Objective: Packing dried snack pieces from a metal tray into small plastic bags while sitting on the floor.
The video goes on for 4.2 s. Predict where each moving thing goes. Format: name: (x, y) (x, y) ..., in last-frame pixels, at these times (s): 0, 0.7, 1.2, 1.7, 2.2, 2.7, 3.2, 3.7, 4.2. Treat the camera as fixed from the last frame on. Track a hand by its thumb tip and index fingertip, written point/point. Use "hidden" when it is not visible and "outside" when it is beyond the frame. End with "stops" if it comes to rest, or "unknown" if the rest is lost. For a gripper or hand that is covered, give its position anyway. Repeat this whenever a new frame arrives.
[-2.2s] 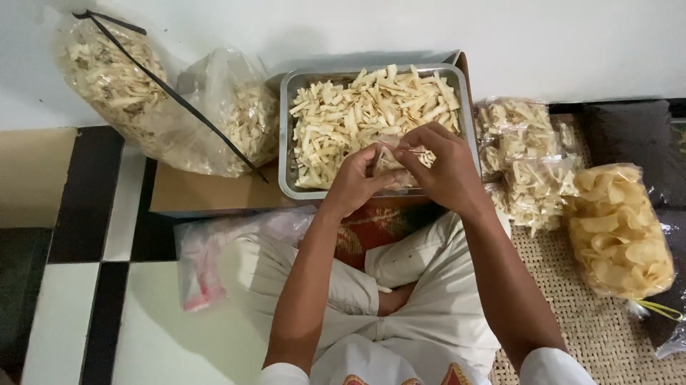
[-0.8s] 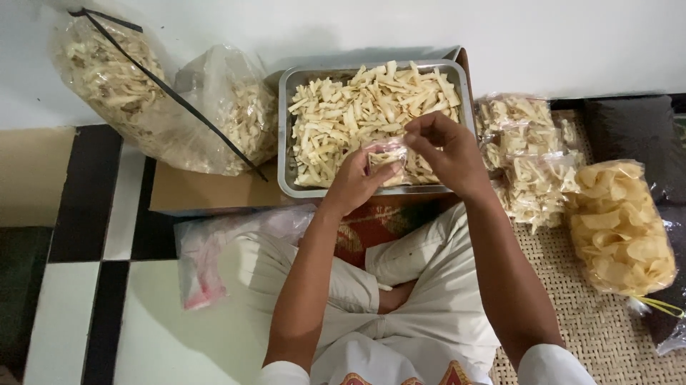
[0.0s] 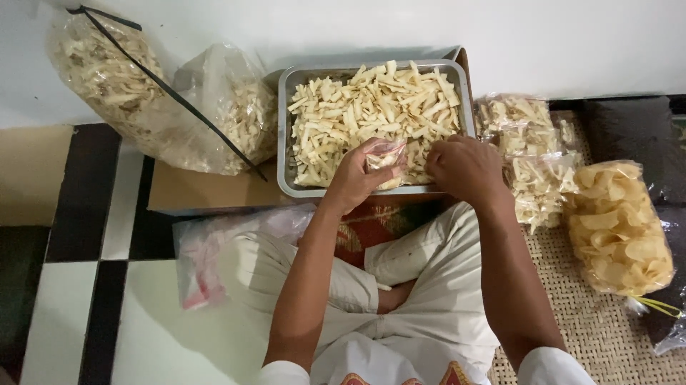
left hand: (399, 167)/(396, 146) (402, 168)/(398, 143) (400, 180)/(389, 146) (399, 184)/(400, 151) (402, 185)/(403, 160) (398, 179)/(401, 164) (401, 173)/(398, 154) (397, 168)/(399, 148) (397, 171)/(398, 147)
right hand: (431, 159)/(434, 164) (446, 144)/(449, 142) (427, 138)/(431, 121) (409, 147)/(409, 128) (408, 156)/(404, 136) (401, 168)/(408, 164) (407, 153)/(410, 146) (426, 164)/(427, 154) (423, 147)/(423, 144)

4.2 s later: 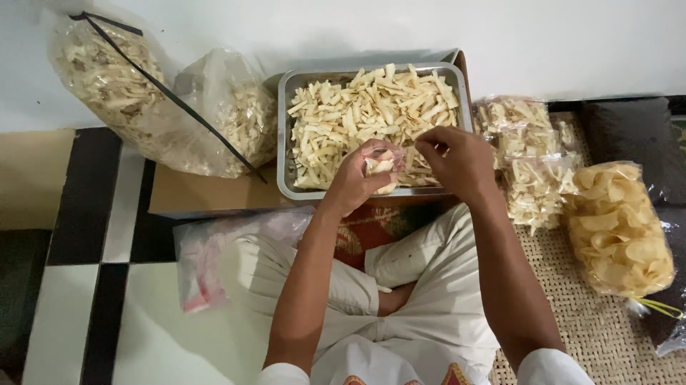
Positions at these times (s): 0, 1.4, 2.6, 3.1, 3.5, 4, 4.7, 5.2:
left hand: (395, 171)/(396, 147) (398, 172)/(396, 146) (397, 167)/(394, 151) (381, 144)/(382, 150) (379, 147)/(381, 148) (381, 147)/(385, 149) (382, 144)/(389, 147) (388, 157)/(389, 152)
right hand: (421, 146)/(421, 144) (403, 153)/(410, 151) (394, 154)/(397, 135) (407, 143)/(411, 146) (397, 148)/(402, 151) (394, 150)/(401, 153) (396, 160)/(401, 154) (396, 159)/(403, 156)

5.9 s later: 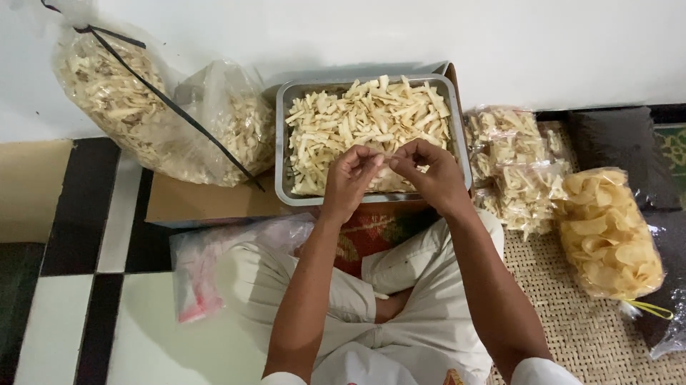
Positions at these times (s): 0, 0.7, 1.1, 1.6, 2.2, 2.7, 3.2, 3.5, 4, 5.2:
small clear bag filled with snack pieces: (385, 173) (385, 173) (386, 173) (384, 175) (383, 174) (390, 174) (422, 183) (486, 207) (543, 155) (513, 149)
left hand: (380, 157)/(381, 159) (382, 159)/(381, 161) (386, 161)/(385, 161) (382, 160)/(383, 160) (382, 161)/(382, 159) (380, 158)/(382, 156) (418, 185)/(404, 164) (419, 231)/(407, 210) (379, 240)/(375, 236) (379, 233)/(372, 239)
right hand: (390, 163)/(395, 161) (390, 167)/(394, 162) (390, 165)/(393, 160) (389, 164)/(392, 164) (388, 164)/(392, 161) (384, 188)/(394, 174) (418, 197)/(436, 174) (484, 217)/(493, 214) (554, 165)/(562, 165) (439, 226)/(445, 224)

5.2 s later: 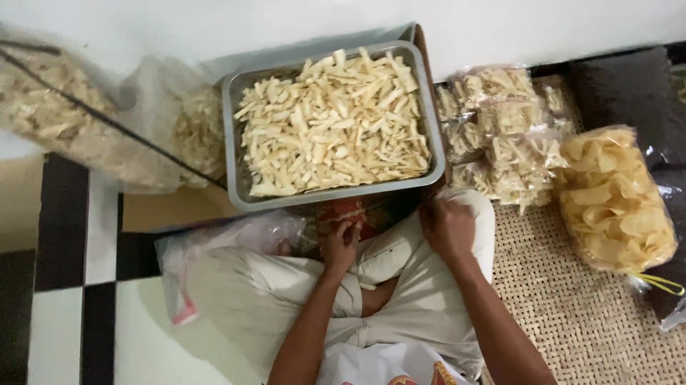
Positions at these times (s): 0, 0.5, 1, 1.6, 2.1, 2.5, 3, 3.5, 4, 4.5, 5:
small clear zip bag: hidden hidden hidden hidden (323, 228) (342, 228) (341, 230) (343, 227) (345, 229) (350, 216) (352, 216)
left hand: (358, 223)/(354, 228) (341, 220)/(344, 224) (287, 224)/(288, 207) (297, 223)/(293, 208) (310, 222)/(314, 215) (337, 222)/(336, 216) (340, 223)/(340, 216) (345, 225)/(340, 220) (349, 226)/(345, 221) (340, 215)/(337, 209) (338, 213)/(338, 210)
right hand: (422, 211)/(429, 209) (370, 235)/(375, 230) (315, 242)/(320, 221) (304, 232)/(300, 228) (333, 224)/(328, 216) (352, 223)/(351, 222) (352, 216)/(349, 222) (358, 216)/(355, 216) (352, 230)/(355, 224) (367, 217)/(365, 217) (371, 210)/(367, 215)

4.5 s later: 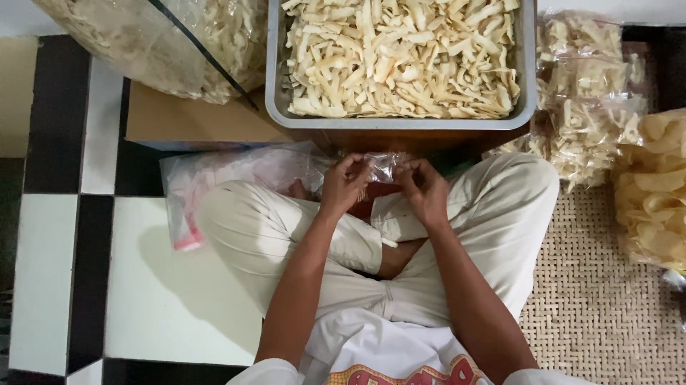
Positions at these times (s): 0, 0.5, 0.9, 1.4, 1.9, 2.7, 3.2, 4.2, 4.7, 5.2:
small clear zip bag: (383, 168) (386, 168) (381, 169) (380, 170) (382, 169) (381, 167) (389, 168) (384, 162) (380, 163) (391, 95)
left hand: (371, 165)/(365, 159) (371, 162)/(368, 160) (362, 157)/(359, 157) (360, 153)/(357, 150) (358, 156)/(358, 156) (356, 154)/(357, 156) (364, 156)/(356, 151) (410, 166)/(401, 157) (404, 166)/(393, 159) (433, 103)/(415, 92)
right hand: (404, 171)/(400, 171) (411, 164)/(405, 168) (401, 168)/(397, 170) (401, 170)/(396, 174) (405, 168)/(400, 170) (397, 174)/(392, 171) (412, 174)/(407, 173) (428, 136)/(429, 123) (423, 93)/(428, 90) (417, 119)/(436, 91)

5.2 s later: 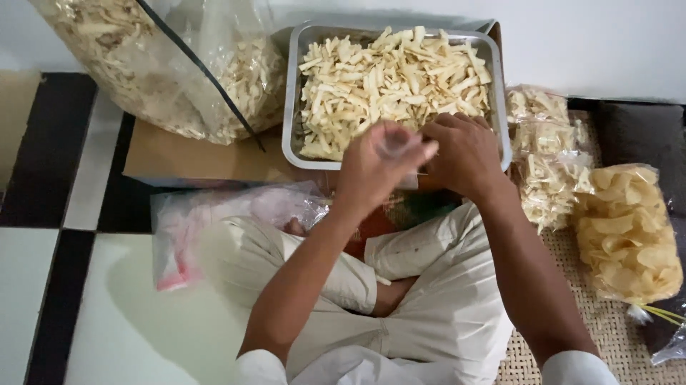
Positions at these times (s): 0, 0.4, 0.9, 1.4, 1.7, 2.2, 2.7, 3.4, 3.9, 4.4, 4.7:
small clear zip bag: (394, 143) (383, 97) (390, 109) (389, 111) (389, 111) (380, 108) (378, 107) (377, 107) (377, 109) (380, 109) (384, 112)
left hand: (429, 151)/(412, 142) (420, 97)/(398, 90) (424, 117)/(404, 99) (423, 118)/(403, 106) (423, 119)/(402, 103) (410, 110)/(397, 102) (409, 111)/(396, 102) (410, 108)/(396, 101) (414, 107)/(393, 102) (418, 112)/(398, 103) (417, 119)/(401, 110)
right hand: (409, 164)/(424, 142) (434, 133)/(433, 135) (429, 78)/(432, 80) (413, 84)/(414, 75) (402, 87)/(401, 70) (429, 124)/(430, 66) (435, 103)/(426, 68) (440, 107)/(433, 84) (436, 134)/(435, 108) (453, 112)/(454, 107) (464, 88)/(465, 77)

